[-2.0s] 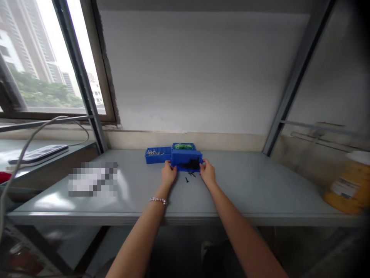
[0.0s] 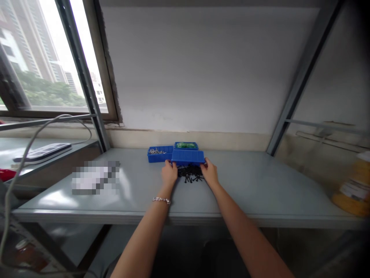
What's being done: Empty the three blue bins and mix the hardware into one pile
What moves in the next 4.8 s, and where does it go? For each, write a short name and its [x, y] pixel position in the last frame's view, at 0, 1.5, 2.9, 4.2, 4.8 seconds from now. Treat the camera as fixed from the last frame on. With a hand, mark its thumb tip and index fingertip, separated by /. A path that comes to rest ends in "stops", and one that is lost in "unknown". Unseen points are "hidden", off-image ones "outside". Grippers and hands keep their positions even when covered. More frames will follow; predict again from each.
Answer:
blue plastic bin: [188, 158] [189, 156] [192, 154] hidden [218, 155]
left hand: [173, 162]/[172, 162] [174, 161]/[171, 164] [177, 160]/[175, 158] [170, 162]/[174, 159] [171, 158]/[173, 150]
right hand: [201, 164]/[200, 163] [204, 160]/[203, 163] [207, 158]/[207, 163] unknown

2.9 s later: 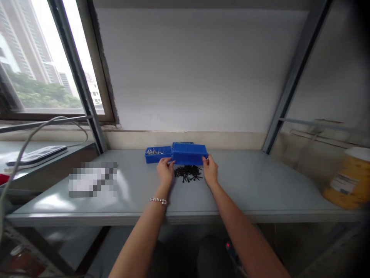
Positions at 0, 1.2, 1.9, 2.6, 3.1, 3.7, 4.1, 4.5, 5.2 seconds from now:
blue plastic bin: [189, 154] hidden [215, 153] [205, 148] stops
blue plastic bin: [183, 143] [183, 143] [183, 143] [183, 143] [183, 143] [183, 143] [183, 147] [184, 149] [186, 150]
pile of silver screws: [154, 152] [154, 152] [154, 152] [154, 149] [153, 150] [157, 157] [156, 158] [166, 155] [166, 155]
left hand: [174, 160]/[172, 159] [168, 162]/[171, 160] [168, 158]/[170, 151] [162, 157]/[164, 157] [162, 161]/[165, 162] [165, 163]/[168, 164] [166, 164]/[169, 164] [165, 156]/[167, 155] [163, 154]/[163, 155]

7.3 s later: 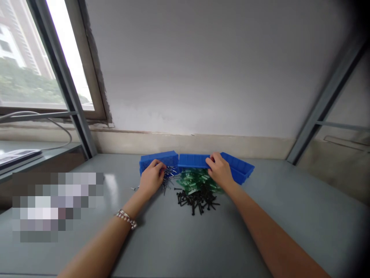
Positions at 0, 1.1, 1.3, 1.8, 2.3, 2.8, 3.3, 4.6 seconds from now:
blue plastic bin: [238, 168] [238, 168] [238, 168] [238, 168] [238, 168] [238, 168] [238, 168] [231, 164]
blue plastic bin: [197, 161] [200, 157] [199, 157] [199, 154] [205, 147] [226, 142] [198, 158] [195, 157]
left hand: [162, 170]/[166, 170] [164, 170]/[166, 169] [164, 169]/[166, 168] [164, 169]/[166, 169] [165, 167]/[167, 167] [164, 170]/[166, 171] [166, 167]/[169, 167] [158, 160]/[157, 161]
right hand: [213, 166]/[208, 166] [218, 164]/[215, 167] [218, 163]/[215, 167] [220, 163]/[219, 166] [227, 159]/[231, 160] [231, 151]/[237, 156] [207, 152]/[209, 151] [227, 163]/[229, 159]

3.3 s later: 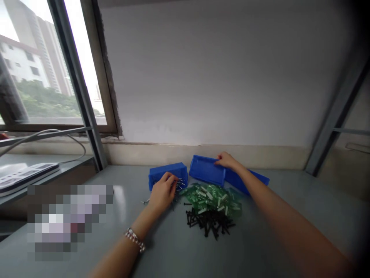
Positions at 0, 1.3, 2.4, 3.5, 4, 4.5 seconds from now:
blue plastic bin: [247, 181] [244, 178] [243, 175] [243, 175] [243, 175] [241, 173]
blue plastic bin: [168, 175] [173, 175] [175, 180] [170, 169] [163, 165] [170, 171]
left hand: [177, 181]/[179, 181] [168, 173]/[167, 174] [176, 188]/[176, 189] [171, 176]/[170, 175] [161, 166]/[161, 165] [172, 158]/[172, 155]
right hand: [217, 164]/[219, 162] [240, 176]/[242, 172] [251, 182]/[248, 176] [249, 183]/[248, 177] [248, 183]/[247, 176] [246, 183]/[244, 172]

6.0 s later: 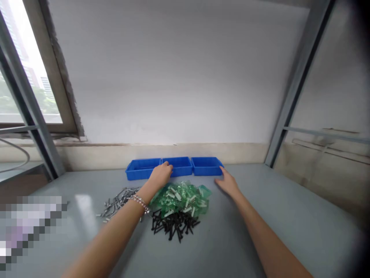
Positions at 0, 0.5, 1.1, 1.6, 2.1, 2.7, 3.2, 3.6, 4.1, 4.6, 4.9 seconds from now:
pile of black screws: [175, 223] [175, 223] [175, 223] [170, 228] [176, 225] [177, 225] [175, 225] [177, 224] [170, 227] [171, 229] [178, 223]
pile of silver screws: [123, 203] [123, 203] [132, 208] [125, 212] [131, 219] [133, 223] [133, 220] [133, 217] [129, 221] [132, 224] [130, 228]
pile of green hardware packets: [181, 199] [181, 199] [177, 197] [178, 196] [174, 197] [172, 197] [172, 197] [173, 196] [175, 196] [169, 198] [168, 196]
left hand: [172, 171]/[172, 171] [119, 184]/[121, 182] [153, 185]/[156, 182] [160, 190]/[156, 175] [161, 192]/[154, 180] [147, 190]/[142, 179] unknown
right hand: [217, 178]/[219, 166] [206, 175]/[208, 169] [174, 214]/[170, 193] [163, 211]/[163, 199] [185, 191]/[185, 191] [185, 193]/[183, 185] [176, 203]/[177, 189] [180, 197]/[181, 185] [173, 222]/[163, 208] [174, 208]/[166, 191] [185, 191]/[186, 178]

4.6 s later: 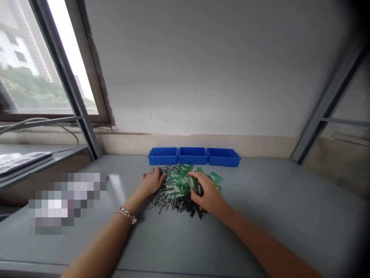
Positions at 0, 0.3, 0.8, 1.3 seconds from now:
pile of silver screws: [163, 195] [164, 195] [163, 184] [165, 198]
left hand: [164, 173]/[161, 170] [167, 174]/[169, 174] [191, 189]/[191, 173] [181, 185]/[178, 170]
right hand: [195, 189]/[187, 174] [203, 177]/[204, 166] [199, 184]/[197, 172] [204, 177]/[205, 169]

